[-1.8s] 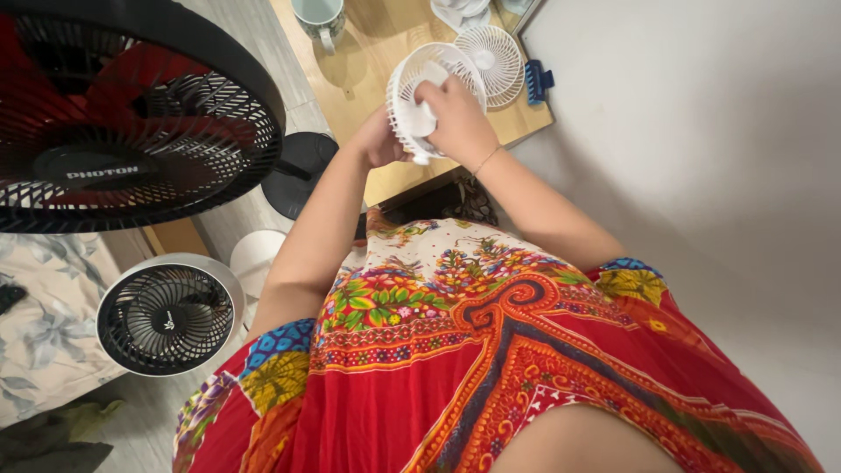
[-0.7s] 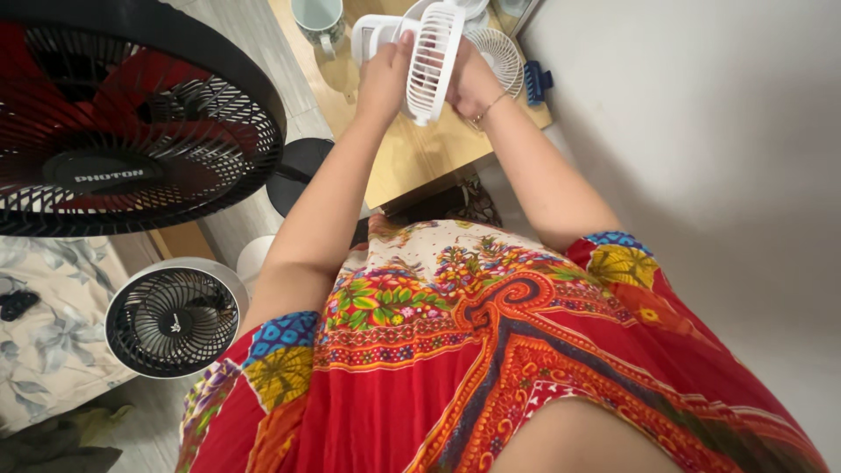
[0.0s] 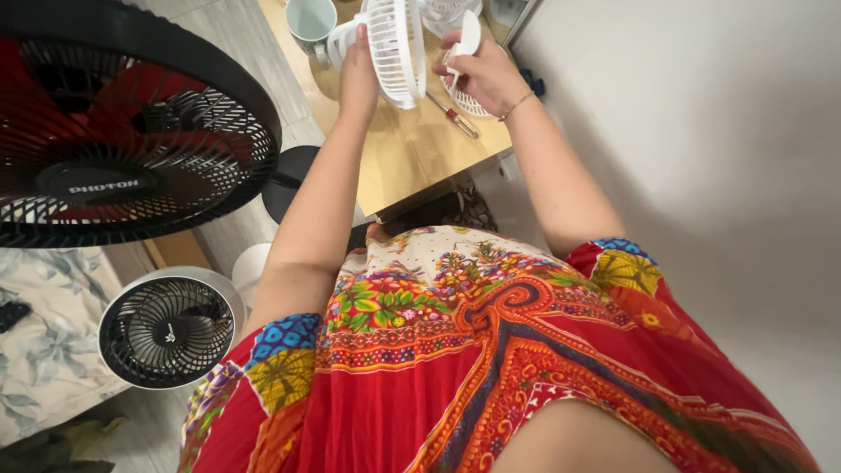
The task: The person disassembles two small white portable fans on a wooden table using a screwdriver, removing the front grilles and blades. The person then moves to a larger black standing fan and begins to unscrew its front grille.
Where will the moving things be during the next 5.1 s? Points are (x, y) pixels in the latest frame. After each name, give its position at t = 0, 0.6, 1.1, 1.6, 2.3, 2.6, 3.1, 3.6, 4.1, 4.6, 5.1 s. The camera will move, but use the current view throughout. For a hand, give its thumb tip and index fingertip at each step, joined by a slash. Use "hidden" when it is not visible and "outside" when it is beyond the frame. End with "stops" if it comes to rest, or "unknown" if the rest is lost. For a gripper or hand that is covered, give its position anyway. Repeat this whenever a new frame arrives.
small white clip fan body: (388, 50) (382, 92) (380, 140) (401, 151) (410, 108) stops
white three-blade fan propeller: (464, 47) (446, 57) (437, 89) (420, 70) stops
red-handled screwdriver: (452, 114) (452, 114) hidden hidden (466, 111) (476, 127) (504, 103) (368, 130) (273, 137) (145, 81) (118, 58)
black standing fan with red blades: (112, 137) (112, 137) (112, 137) (112, 137) (112, 137) (112, 137) (112, 137) (112, 137) (112, 137) (112, 137) outside
left hand: (359, 30)/(390, 40) (359, 89)/(379, 92) (368, 137)/(390, 143) (394, 151)/(397, 163) (365, 139)/(379, 135) (376, 162)/(387, 165) (339, 194)/(352, 183) (259, 232)/(278, 216) (187, 239)/(206, 222) outside outside
right hand: (454, 65)/(449, 39) (455, 60)/(457, 59) (445, 93)/(447, 92) (442, 98)/(449, 94) (471, 112)/(474, 103) (479, 137)/(482, 130) (497, 122)/(508, 126) (392, 131)/(393, 119) (325, 135)/(322, 95) (235, 83)/(240, 37) (212, 81)/(211, 27)

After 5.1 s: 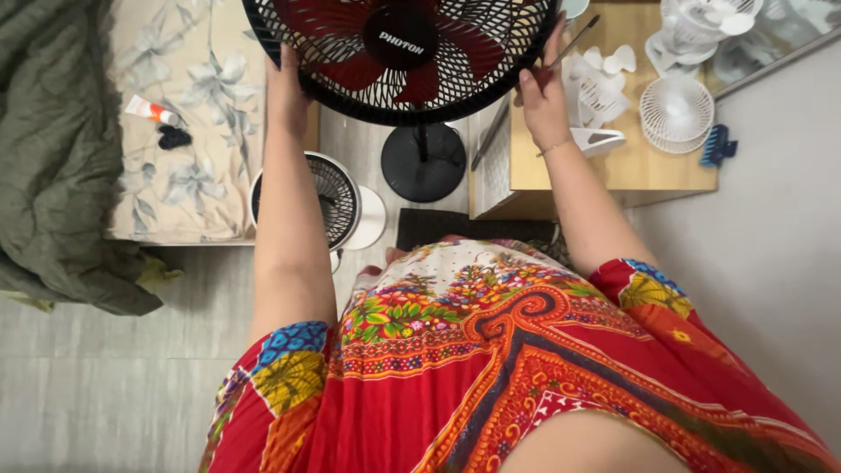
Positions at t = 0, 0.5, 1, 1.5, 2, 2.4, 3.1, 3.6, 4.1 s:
red-handled screwdriver: (562, 55) (571, 29) (594, 26) (584, 19) (581, 50) (604, 69) (539, 123) (581, 157) (609, 146)
black standing fan with red blades: (403, 33) (408, 51) (444, 74) (442, 77) (487, 89) (529, 92) (462, 104) (491, 142) (472, 133)
left hand: (287, 45)/(282, 31) (283, 75)/(281, 72) (346, 134)/(312, 140) (360, 164)/(324, 168) (464, 190)/(433, 147) (521, 186)/(500, 127) (457, 127)/(410, 74) (403, 130)/(358, 47) (373, 109)/(350, 43)
right hand: (521, 77)/(557, 28) (535, 65)/(534, 59) (563, 58)/(565, 39) (556, 49)/(579, 7) (551, 74)/(563, 28) (570, 93)/(571, 66) (528, 157)/(519, 127) (566, 156)/(570, 150) (582, 161)/(592, 159)

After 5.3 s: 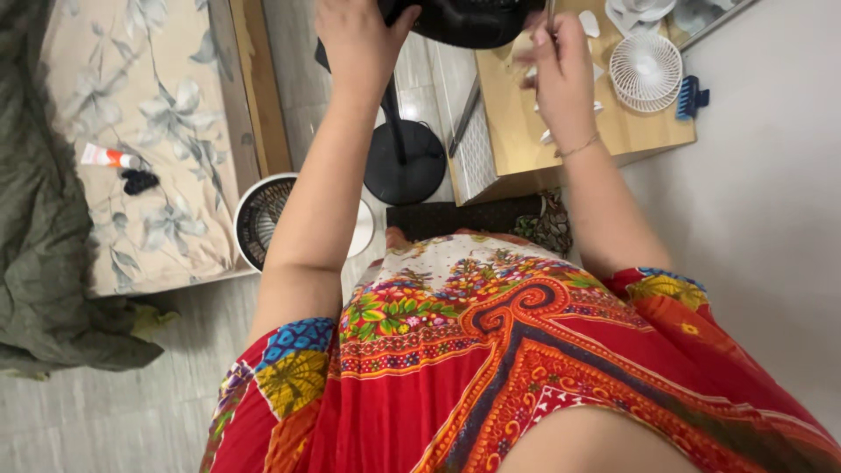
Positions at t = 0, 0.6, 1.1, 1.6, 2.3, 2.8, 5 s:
red-handled screwdriver: (551, 20) (557, 26) (542, 33) (543, 34) (606, 92) (613, 78) (613, 78)
black standing fan with red blades: hidden (469, 20) (465, 19) (461, 17) (442, 12) (445, 26) (283, 351)
right hand: (537, 33)/(534, 33) (544, 40)/(535, 49) (529, 52)/(525, 65) (538, 58)/(536, 66) (605, 107)/(605, 105) (486, 42)/outside (280, 345)/(269, 329)

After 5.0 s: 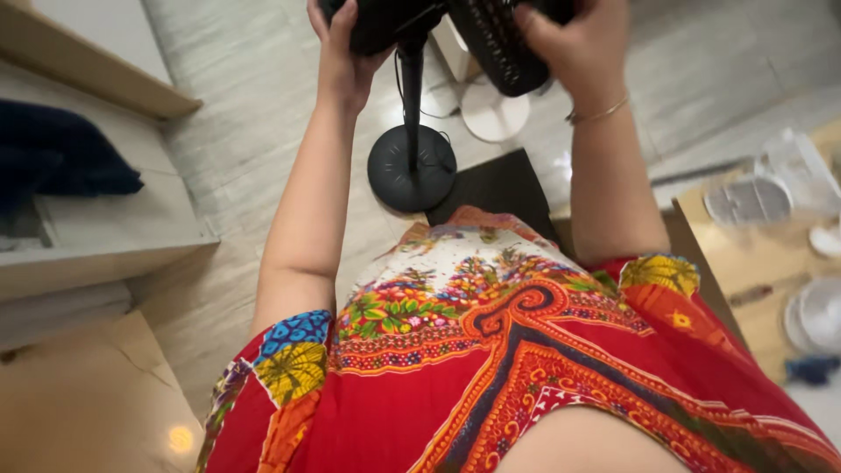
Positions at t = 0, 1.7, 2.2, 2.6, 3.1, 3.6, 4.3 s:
black standing fan with red blades: (467, 26) hidden (405, 95) (394, 78) (394, 80) (388, 84) (382, 94)

